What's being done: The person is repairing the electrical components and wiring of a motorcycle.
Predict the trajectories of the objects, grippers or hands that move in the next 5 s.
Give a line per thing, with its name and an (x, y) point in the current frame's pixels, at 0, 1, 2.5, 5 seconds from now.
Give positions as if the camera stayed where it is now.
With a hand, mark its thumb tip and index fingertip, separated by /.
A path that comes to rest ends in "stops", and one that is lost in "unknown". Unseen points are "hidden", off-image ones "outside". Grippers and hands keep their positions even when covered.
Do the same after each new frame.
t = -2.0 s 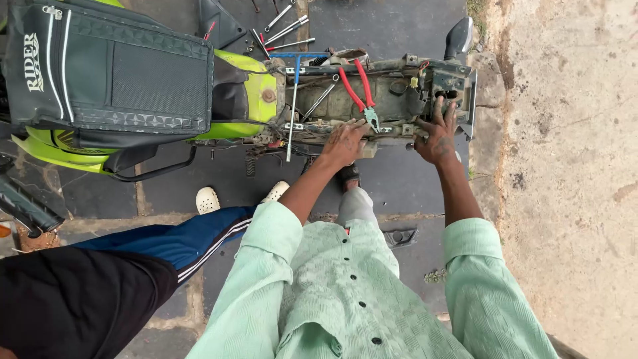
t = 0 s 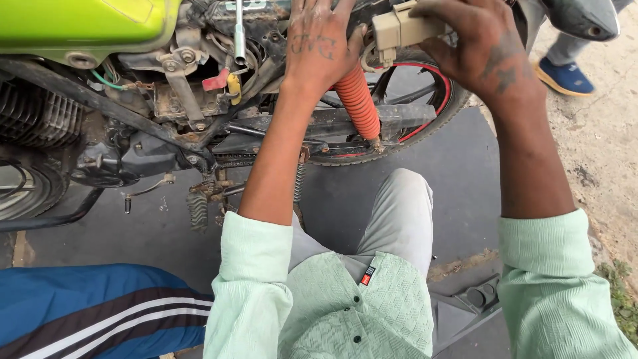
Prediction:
beige ignition module with wire connector: (409, 26) outside (413, 1) hidden
left hand: (359, 30)/outside (392, 48)/(386, 39) (379, 42)/(369, 19) (400, 23)/outside
right hand: (426, 43)/(430, 14) outside (396, 23)/outside (445, 14)/(454, 11)

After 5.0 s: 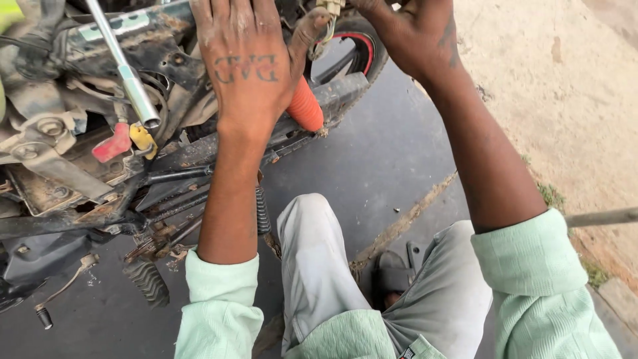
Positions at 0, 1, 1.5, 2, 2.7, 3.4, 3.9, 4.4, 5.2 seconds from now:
left hand: (316, 21)/outside (304, 11)/outside (306, 28)/outside (310, 32)/outside (318, 28)/(291, 4) (319, 27)/(292, 7) (323, 27)/(291, 4) (310, 40)/(279, 16) unknown
right hand: outside outside outside (301, 35)/outside (315, 48)/outside (314, 40)/outside (317, 38)/outside outside (361, 8)/outside

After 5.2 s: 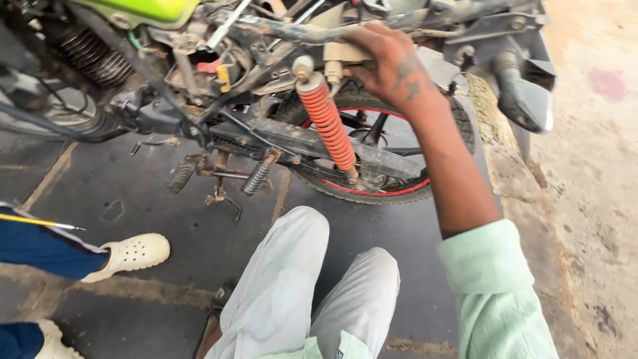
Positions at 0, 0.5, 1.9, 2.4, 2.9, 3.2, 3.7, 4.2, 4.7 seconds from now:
beige ignition module with wire connector: (346, 52) (339, 43) (355, 57) (356, 50) (362, 55) (357, 57) (357, 55) (366, 58) (367, 57)
right hand: (346, 71)/(342, 32) (335, 63)/(335, 22) (346, 74)/(350, 38) (345, 70)/(352, 40) (343, 71)/(359, 46) (341, 73)/(357, 46) (348, 73)/(371, 49) (335, 94)/(354, 79) (336, 100)/(355, 79)

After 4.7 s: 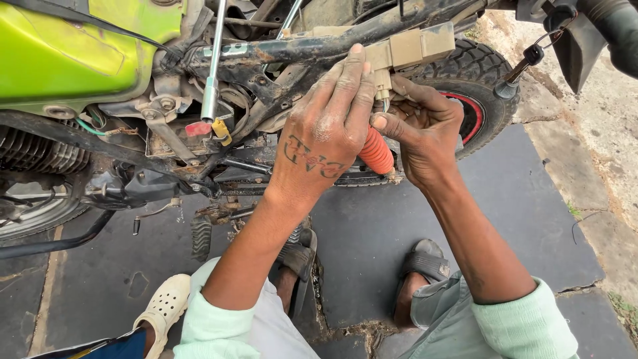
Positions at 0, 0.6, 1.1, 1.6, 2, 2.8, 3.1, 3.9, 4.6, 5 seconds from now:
left hand: (359, 98)/(367, 63) (361, 101)/(361, 66) (361, 98)/(357, 74) (365, 91)/(363, 83) (368, 95)/(362, 53) (378, 82)/(370, 44) (379, 84)/(371, 44) (381, 91)/(367, 45) (373, 67)/(368, 30) (370, 77)/(359, 66)
right hand: (377, 121)/(392, 80) (375, 116)/(393, 94) (374, 111)/(385, 99) (376, 105)/(395, 112) (381, 109)/(397, 110) (385, 107)/(409, 122) (394, 108)/(412, 121) (380, 105)/(402, 101) (406, 110)/(425, 141) (379, 138)/(400, 143)

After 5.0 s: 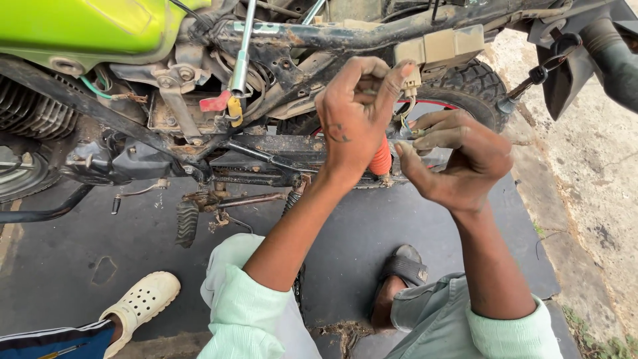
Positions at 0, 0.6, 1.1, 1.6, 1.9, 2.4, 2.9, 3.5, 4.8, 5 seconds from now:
beige ignition module with wire connector: (440, 46) (451, 42) (452, 21) (456, 25) (457, 30) (450, 33) (449, 26) (444, 31) (445, 25) (437, 27)
left hand: (408, 72)/(394, 62) (404, 70)/(402, 37) (416, 56)/(407, 26) (415, 47)/(404, 33) (414, 57)/(405, 42) (410, 75)/(406, 37) (410, 85)/(408, 56) (399, 70)/(400, 50) (415, 55)/(405, 7) (411, 47)/(402, 15)
right hand: (410, 132)/(429, 139) (411, 101)/(420, 84) (443, 77)/(441, 66) (467, 58)/(455, 60) (416, 82)/(430, 66) (417, 89)/(427, 68) (424, 100)/(428, 59) (415, 104)/(423, 53) (390, 91)/(421, 65) (392, 100)/(413, 66)

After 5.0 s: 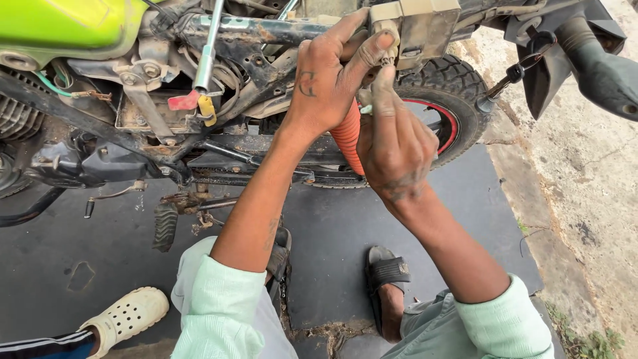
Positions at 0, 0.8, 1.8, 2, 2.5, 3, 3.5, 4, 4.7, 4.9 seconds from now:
beige ignition module with wire connector: (415, 24) (410, 27) (457, 17) (408, 56) (353, 37) (377, 64) (393, 32) (345, 79) (343, 69) (348, 67)
left hand: (389, 44)/(380, 11) (399, 73)/(379, 21) (423, 52)/(427, 2) (409, 92)/(414, 58) (358, 62)/(380, 48) (376, 124)/(388, 23) (354, 83)/(345, 0) (351, 102)/(371, 40) (347, 91)/(366, 28) (356, 115)/(358, 22)
right hand: (372, 99)/(392, 64) (445, 37)/(438, 39) (511, 17)/(493, 6) (434, 54)/(431, 31) (387, 106)/(407, 76) (385, 117)/(378, 97) (398, 84)/(413, 64) (387, 101)/(396, 77) (373, 98)/(393, 78) (384, 91)/(401, 74)

